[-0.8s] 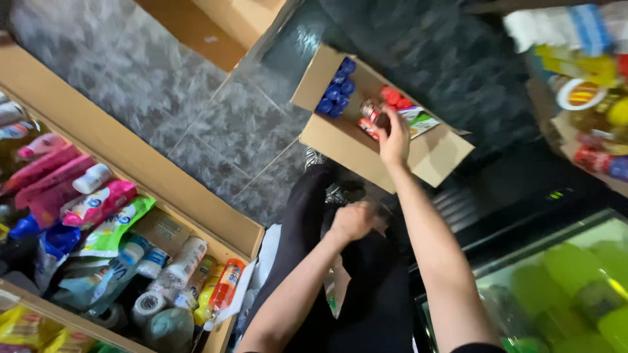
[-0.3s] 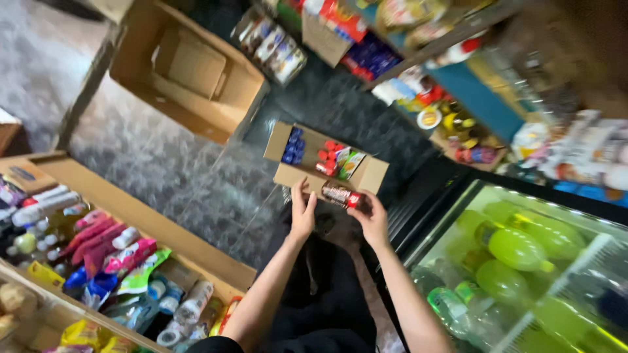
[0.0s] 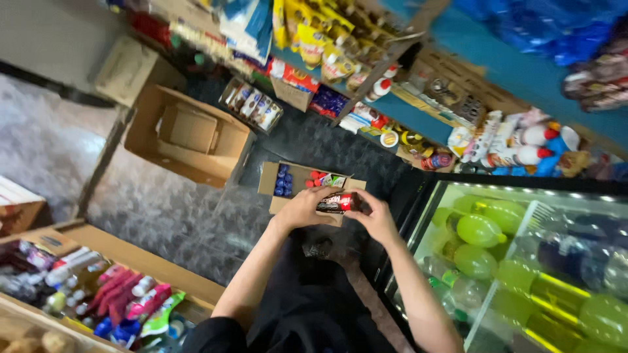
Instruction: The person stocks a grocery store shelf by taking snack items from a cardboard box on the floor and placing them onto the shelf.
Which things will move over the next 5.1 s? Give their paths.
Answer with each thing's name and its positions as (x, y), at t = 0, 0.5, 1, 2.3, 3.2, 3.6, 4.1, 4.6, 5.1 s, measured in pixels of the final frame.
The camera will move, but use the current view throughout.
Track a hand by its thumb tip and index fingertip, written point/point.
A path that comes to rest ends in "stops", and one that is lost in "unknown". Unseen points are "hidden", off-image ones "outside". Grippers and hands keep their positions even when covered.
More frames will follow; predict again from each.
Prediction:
brown cookie roll with red label: (338, 204) (414, 203) (525, 187) outside outside outside outside hidden hidden
brown cookie roll with red label: (339, 198) (387, 180) (488, 178) (493, 180) (521, 172) outside outside (627, 102) hidden
left hand: (339, 227)/(343, 191) (400, 224)/(397, 192) (498, 211)/(492, 173) (509, 206)/(498, 180) (526, 193)/(525, 160) (478, 196)/(476, 178) (421, 205)/(420, 195) (368, 207)/(369, 198) (290, 240)/(288, 237)
right hand: (342, 214)/(349, 190) (399, 212)/(430, 185) (490, 185)/(500, 174) (604, 91)/outside (509, 177)/(525, 163) (627, 112)/outside (613, 102)/outside (512, 157)/(535, 156) (317, 240)/(322, 231)

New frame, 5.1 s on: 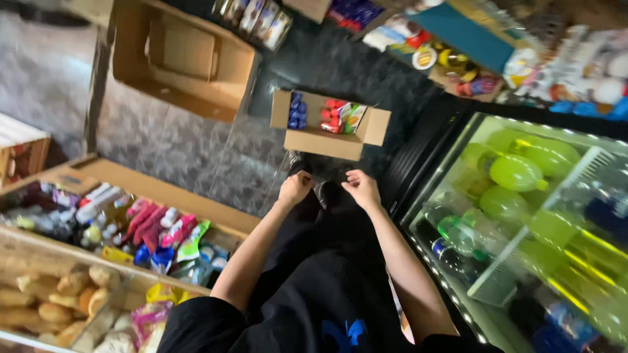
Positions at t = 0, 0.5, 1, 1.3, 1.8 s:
red cookie roll: (335, 123) (335, 123) (335, 123) (336, 120) (322, 138)
left hand: (313, 181)/(310, 177) (318, 166)/(318, 163) (322, 151)/(323, 146) (319, 150)/(318, 146) (318, 148)/(321, 138)
right hand: (343, 183)/(348, 172) (331, 164)/(331, 158) (333, 125)/(343, 120) (334, 123)/(343, 124) (324, 144)/(325, 138)

